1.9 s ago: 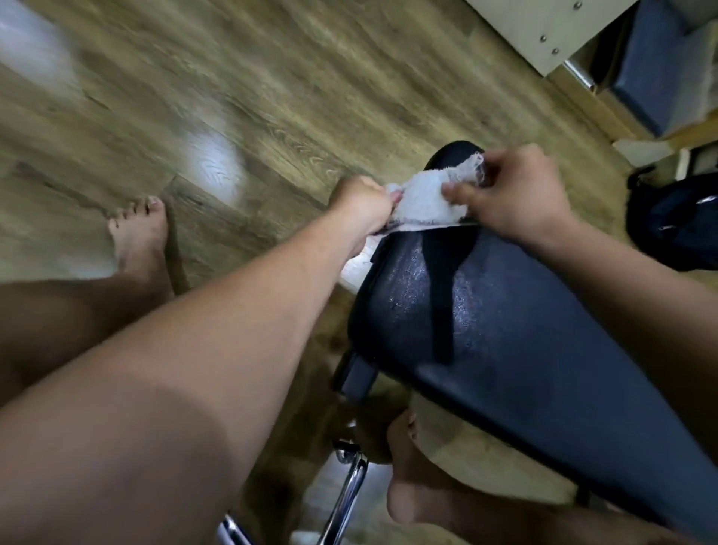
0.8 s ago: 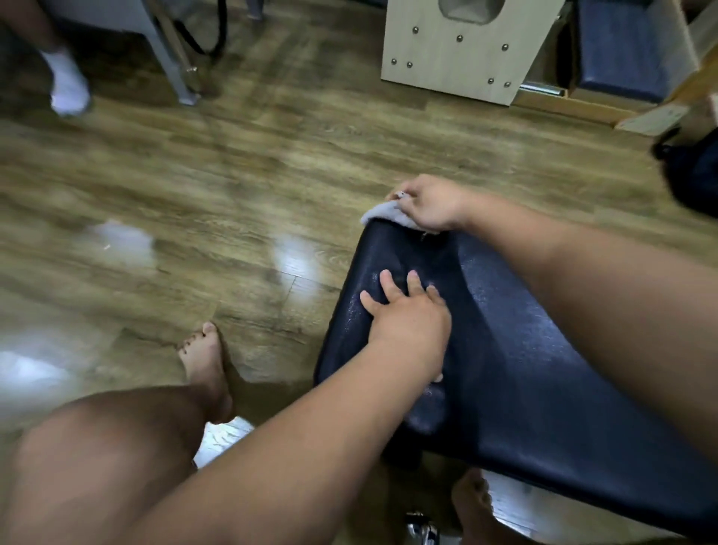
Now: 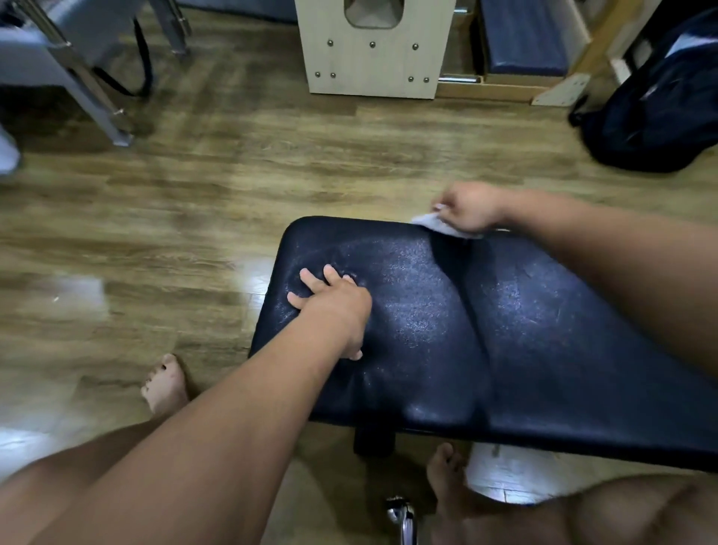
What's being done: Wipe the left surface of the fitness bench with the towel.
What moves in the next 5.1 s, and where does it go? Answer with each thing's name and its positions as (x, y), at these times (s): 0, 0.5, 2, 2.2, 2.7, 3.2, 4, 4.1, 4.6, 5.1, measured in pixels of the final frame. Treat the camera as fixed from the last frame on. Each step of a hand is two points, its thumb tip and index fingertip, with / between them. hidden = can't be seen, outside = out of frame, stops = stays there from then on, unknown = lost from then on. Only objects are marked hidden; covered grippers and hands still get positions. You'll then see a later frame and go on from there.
small white towel: (442, 225) (473, 228) outside outside outside (682, 480) (437, 470) (405, 434) (340, 347) (325, 194)
left hand: (353, 354)/(339, 271) (348, 357)/(346, 284) (588, 404)/(612, 301) (588, 404)/(611, 301) (685, 399)/(649, 297) (680, 497)/(618, 458) (408, 456)/(401, 450) (363, 417)/(348, 401) (332, 374)/(343, 331) (292, 206)/(293, 193)
right hand: (441, 214)/(445, 224) (486, 227)/(477, 225) outside outside outside outside (458, 460)/(467, 453) (427, 411)/(434, 399) (386, 377)/(366, 353) (345, 184)/(322, 164)

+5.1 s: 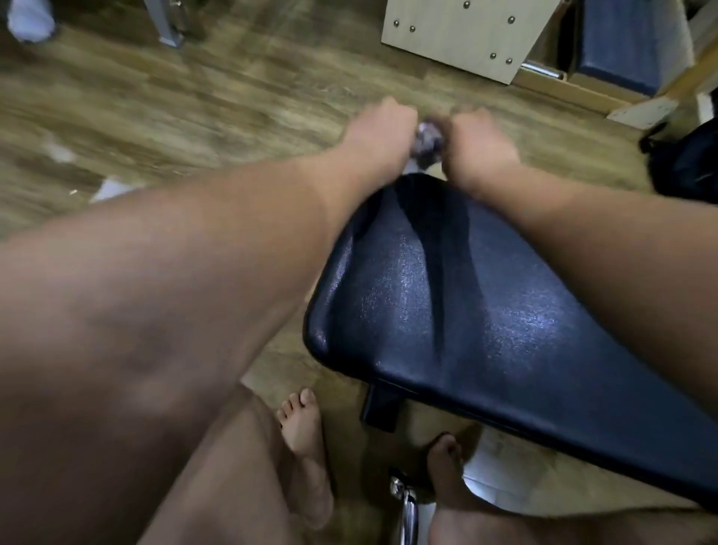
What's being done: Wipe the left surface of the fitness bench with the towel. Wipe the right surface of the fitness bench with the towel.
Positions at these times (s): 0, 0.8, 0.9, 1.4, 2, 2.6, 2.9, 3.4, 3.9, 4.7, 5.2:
small white towel: (426, 144) outside outside (549, 541) outside outside outside outside outside outside outside
left hand: (391, 147)/(392, 134) outside/(471, 485) outside/(506, 536) outside/(540, 514) outside/(592, 518) outside outside outside outside outside outside
right hand: (451, 139)/(431, 110) outside/(453, 519) outside/(516, 516) outside/(561, 509) outside outside outside outside outside outside outside

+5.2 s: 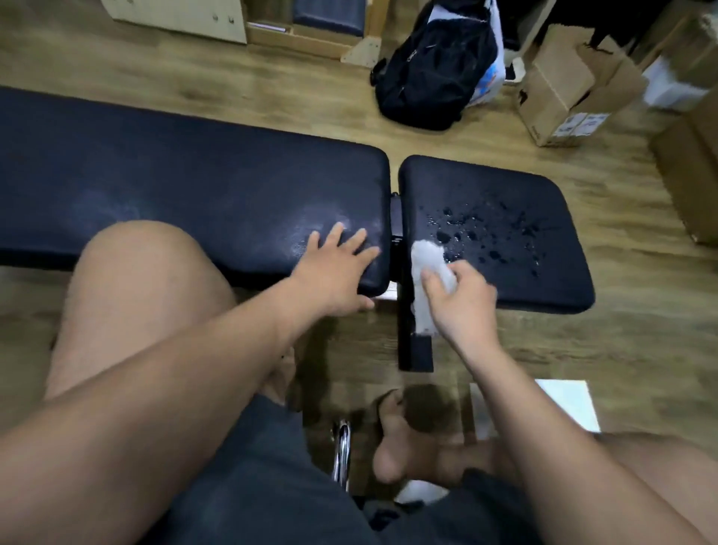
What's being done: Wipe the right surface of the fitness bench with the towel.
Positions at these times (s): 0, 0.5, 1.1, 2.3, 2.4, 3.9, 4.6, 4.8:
small white towel: (430, 281) (406, 297) (407, 276) (405, 266) (406, 283) (514, 314) (515, 315) (438, 309)
left hand: (373, 298)/(376, 241) (373, 278)/(376, 236) (366, 283)/(368, 216) (365, 292)/(367, 213) (367, 291)/(368, 214) (367, 294)/(365, 212) (368, 295)/(370, 213) (368, 297)/(368, 221)
right hand: (425, 270)/(437, 278) (409, 315)/(422, 303) (406, 284)/(419, 272) (403, 277)/(420, 266) (408, 291)/(425, 278) (535, 324)/(538, 304) (526, 325)/(522, 306) (483, 314)/(475, 304)

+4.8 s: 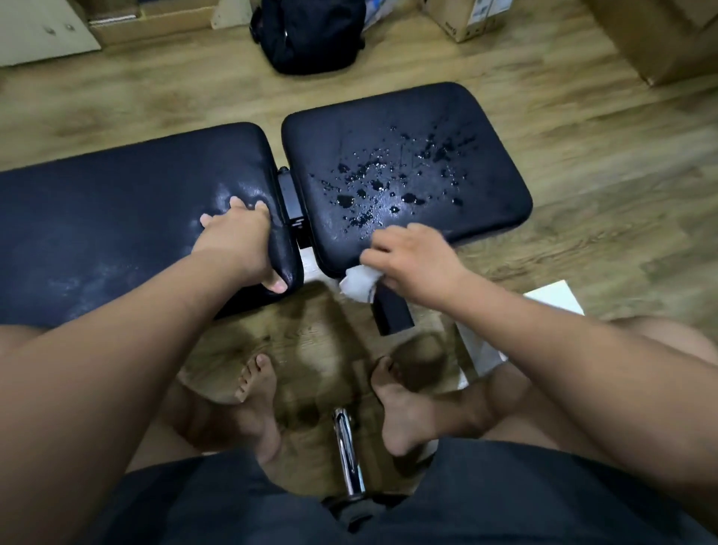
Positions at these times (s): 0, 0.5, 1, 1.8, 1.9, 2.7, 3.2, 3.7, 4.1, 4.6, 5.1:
small white towel: (362, 282) (554, 193) (311, 297) (493, 236) (511, 219) (510, 207) (435, 228) (324, 260) (417, 214) (506, 187) (474, 193)
left hand: (282, 299)/(258, 214) (283, 297)/(258, 209) (283, 297)/(259, 208) (284, 294)/(257, 199) (284, 296)/(257, 198) (286, 289)/(259, 199) (290, 289)/(262, 198) (289, 290)/(263, 200) (285, 292)/(260, 197) (288, 293)/(264, 199) (289, 292)/(265, 200)
right hand: (411, 270)/(399, 262) (553, 191)/(559, 184) (353, 304)/(340, 270) (507, 242)/(507, 216) (516, 239)/(512, 208) (521, 232)/(513, 205) (470, 250)/(452, 218) (357, 261)/(339, 255) (426, 238)/(426, 218) (505, 210)/(498, 188) (496, 211)/(482, 190)

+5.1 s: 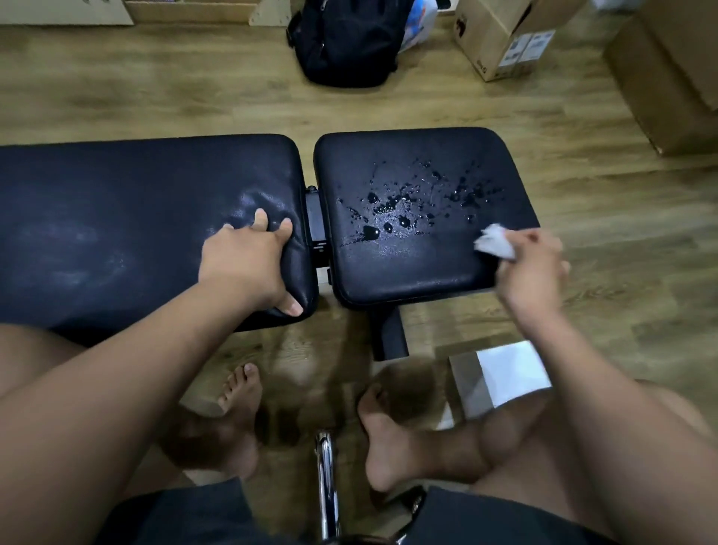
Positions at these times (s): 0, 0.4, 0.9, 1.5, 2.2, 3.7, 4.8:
small white towel: (497, 243) (328, 281) (453, 237) (458, 226) (338, 232) (457, 207) (344, 221)
right hand: (518, 265)/(505, 241) (340, 287)/(324, 271) (447, 259)/(441, 238) (453, 244)/(443, 232) (350, 243)/(342, 238) (489, 227)/(480, 211) (371, 238)/(360, 220)

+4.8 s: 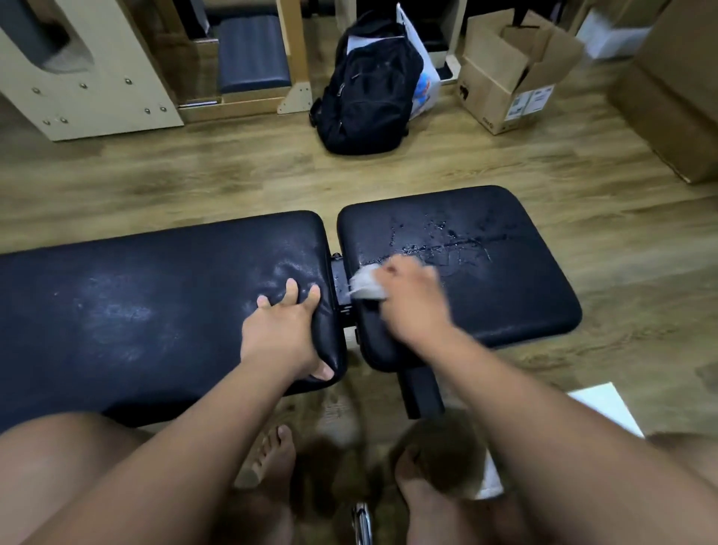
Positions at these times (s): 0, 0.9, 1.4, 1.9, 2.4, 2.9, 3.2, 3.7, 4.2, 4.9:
small white towel: (368, 283) (542, 258) (515, 256) (377, 267) (346, 261) (467, 230) (443, 230) (346, 247) (341, 220) (319, 222)
left hand: (326, 377)/(314, 282) (333, 377)/(315, 291) (345, 294)/(331, 270) (341, 299)/(330, 270) stops
right hand: (395, 298)/(383, 281) (535, 279)/(541, 268) (527, 274)/(525, 265) (412, 268)/(417, 266) (344, 282)/(345, 272) (448, 244)/(446, 239) (451, 241)/(449, 237) (372, 253)/(372, 249) (349, 232)/(346, 227) (334, 230)/(329, 226)

